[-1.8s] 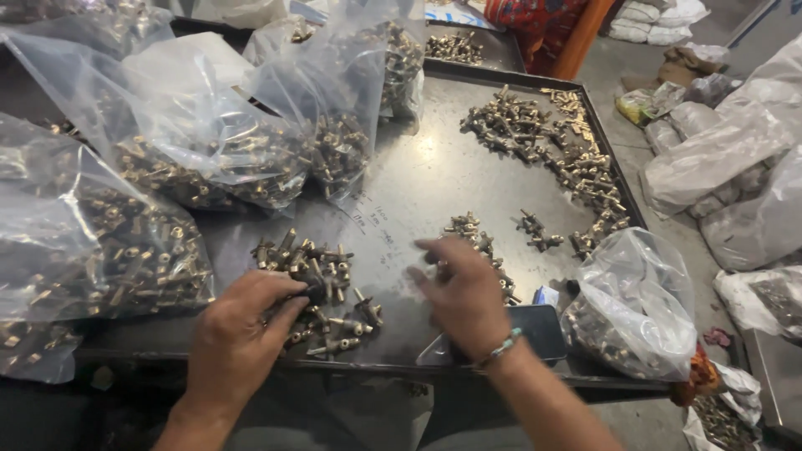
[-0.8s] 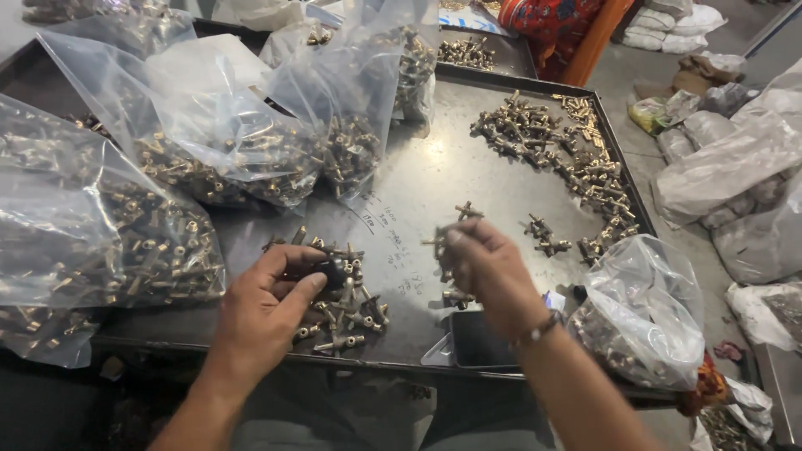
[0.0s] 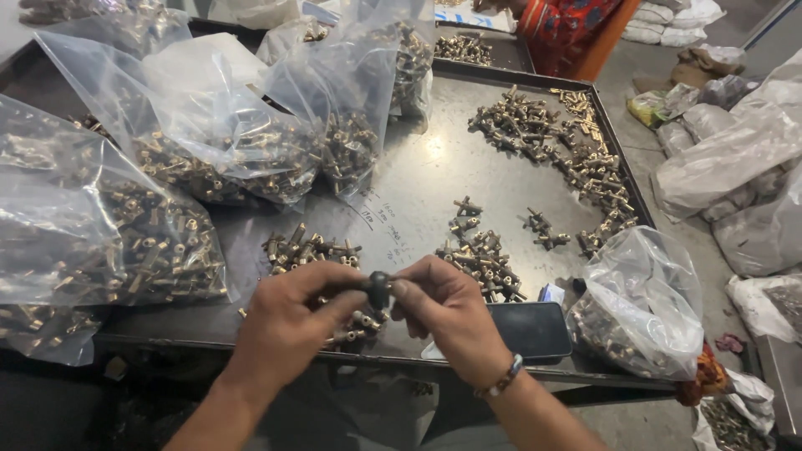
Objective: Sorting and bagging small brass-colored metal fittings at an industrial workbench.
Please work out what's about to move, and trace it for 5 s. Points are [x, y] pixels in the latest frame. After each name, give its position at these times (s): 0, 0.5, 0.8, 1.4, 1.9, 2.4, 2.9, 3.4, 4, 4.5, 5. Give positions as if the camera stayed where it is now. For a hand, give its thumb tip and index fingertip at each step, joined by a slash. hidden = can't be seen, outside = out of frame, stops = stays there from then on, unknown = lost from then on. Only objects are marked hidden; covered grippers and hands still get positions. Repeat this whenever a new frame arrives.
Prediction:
black ring gauge: [378, 289] [375, 294] [318, 263] [323, 269] [377, 275] [376, 306] [370, 292] [318, 263] [382, 273] [383, 274] [373, 287]
brass cross-shaped fitting: [392, 288] [391, 290] [376, 275] [383, 249] stops
brass cross-shaped fitting: [466, 205] [466, 205] [466, 205] [480, 185] [397, 274] [388, 300] [387, 293] [380, 267] hidden hidden hidden
brass cross-shaped fitting: hidden hidden hidden hidden hidden hidden hidden [482, 222] [401, 279] [401, 276] [388, 285]
left hand: [359, 303]/[362, 284] [360, 308]/[358, 287] [306, 277]/[296, 260] [312, 285]/[303, 269] [363, 289]/[361, 269] [359, 305]/[366, 299] [353, 303]/[353, 282] [307, 277]/[302, 263] [364, 285]/[362, 265] [366, 287]/[364, 268] [358, 294]/[362, 286]
right hand: [401, 284]/[394, 288] [400, 271]/[402, 303] [394, 255]/[401, 232] [486, 193]/[486, 190] [416, 282]/[406, 279] [406, 308]/[396, 291] [403, 287]/[402, 305] [475, 225]/[473, 216] [411, 277]/[404, 273] [418, 266]/[407, 270] [397, 284]/[392, 289]

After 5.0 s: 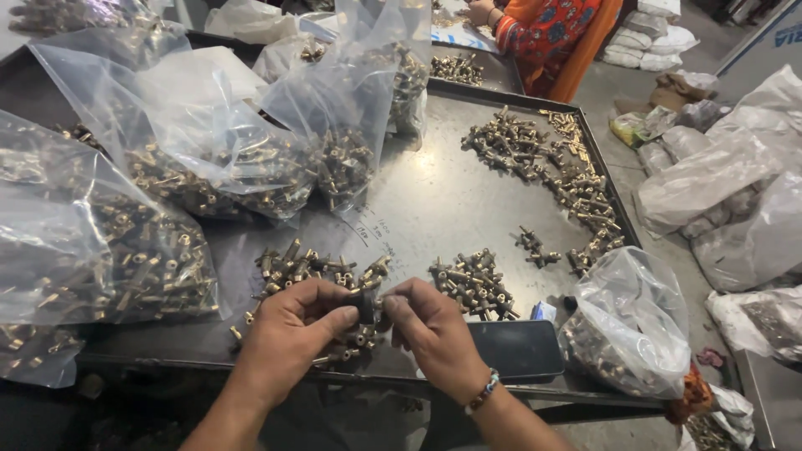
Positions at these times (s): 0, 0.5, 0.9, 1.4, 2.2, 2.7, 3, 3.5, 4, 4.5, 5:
black ring gauge: [365, 306] [306, 278] [325, 296] [374, 281] [396, 291] [403, 298] [382, 284] [348, 252] [359, 262] [366, 269] [372, 278]
brass cross-shaped fitting: [380, 303] [353, 295] [381, 302] hidden hidden hidden hidden hidden hidden hidden hidden
brass cross-shaped fitting: [441, 269] [435, 276] [430, 281] [403, 279] [421, 291] [417, 303] [403, 289] [374, 266] [388, 261] [383, 272] [385, 276]
left hand: [350, 313]/[354, 304] [294, 291]/[283, 277] [312, 309]/[305, 294] [360, 296]/[354, 276] [381, 302]/[382, 279] [386, 314]/[391, 288] [366, 298]/[367, 278] [336, 265]/[329, 248] [343, 270]/[342, 255] [353, 280]/[352, 261] [355, 290]/[357, 272]
right hand: [389, 303]/[383, 307] [375, 290]/[383, 271] [426, 286]/[433, 276] [417, 284]/[414, 274] [423, 280]/[411, 288] [416, 292]/[404, 295] [400, 283]/[390, 289] [376, 256]/[368, 266] [394, 255]/[384, 259] [389, 266]/[382, 262] [390, 270]/[380, 272]

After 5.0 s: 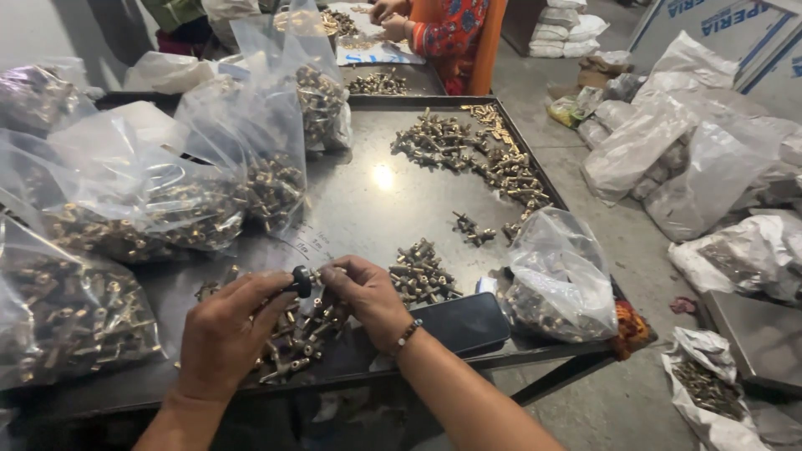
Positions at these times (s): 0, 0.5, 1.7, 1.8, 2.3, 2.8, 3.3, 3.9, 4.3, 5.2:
black ring gauge: [302, 281] [304, 291] [270, 290] [279, 291] [268, 285] [274, 273] [297, 281] [266, 284] [298, 296] [240, 281]
brass cross-shaped fitting: hidden hidden hidden hidden [318, 250] [292, 267] [315, 276] [332, 258] [316, 272] hidden
left hand: [288, 296]/[286, 278] [294, 304]/[291, 286] [263, 304]/[251, 292] [270, 303]/[258, 293] [259, 299]/[248, 284] [262, 287]/[254, 272] [280, 289]/[283, 280] [257, 296]/[246, 280] [289, 308]/[283, 292] [233, 293]/[222, 286]
right hand: [328, 272]/[321, 277] [322, 278]/[317, 291] [401, 242]/[386, 227] [412, 251]/[404, 236] [315, 249]/[326, 237] [307, 265]/[301, 254] [326, 284]/[320, 269] [362, 255]/[364, 218] [422, 253]/[419, 247] [325, 270]/[329, 259]

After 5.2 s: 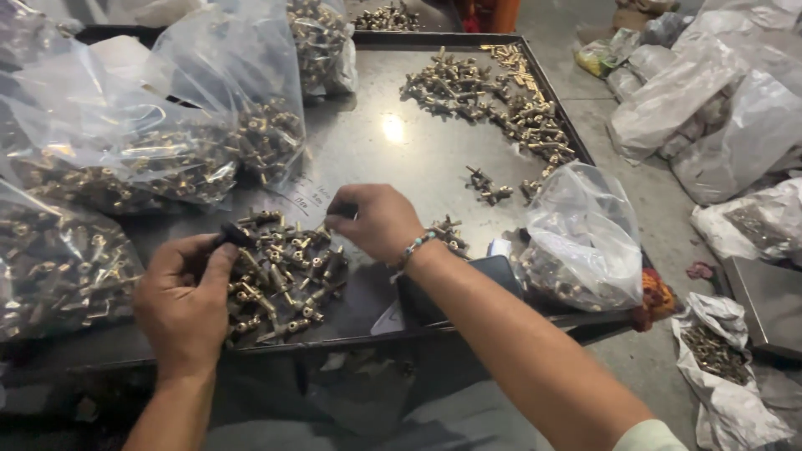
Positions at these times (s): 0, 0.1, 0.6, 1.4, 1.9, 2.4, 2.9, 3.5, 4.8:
black ring gauge: [236, 236] [247, 236] [246, 239] [250, 237] [283, 254] [291, 260] [292, 268] [297, 285] [213, 267]
brass cross-shaped fitting: [326, 232] [285, 250] [285, 230] [285, 201] [315, 251] [320, 252] [322, 259] [322, 282] hidden
left hand: [229, 248]/[217, 240] [238, 251]/[227, 242] [238, 251]/[228, 246] [242, 249]/[231, 240] [270, 274]/[262, 257] [278, 277]/[271, 260] [280, 287]/[275, 265] [280, 299]/[284, 284] [208, 280]/[194, 267]
right hand: [328, 225]/[333, 213] [295, 250]/[309, 234] [283, 239]/[279, 230] [293, 213]/[294, 203] [340, 250]/[337, 240] [342, 253]/[338, 241] [339, 261]/[334, 249] [334, 289]/[332, 278] [288, 244]/[296, 233]

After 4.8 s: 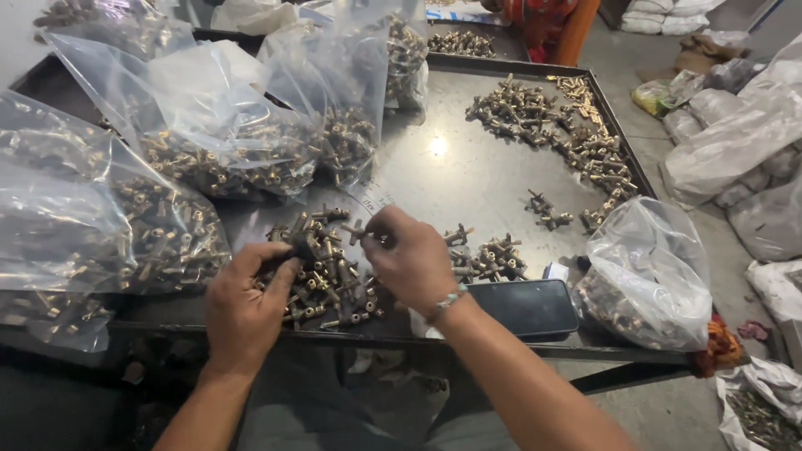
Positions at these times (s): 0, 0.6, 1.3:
black ring gauge: [301, 251] [377, 257] [399, 286]
brass cross-shaped fitting: [358, 233] [397, 267] [412, 284]
left hand: [295, 262]/[285, 248] [363, 271]/[359, 253] [383, 300]/[388, 278]
right hand: [364, 240]/[371, 231] [419, 273]/[403, 281] [429, 282]/[415, 291]

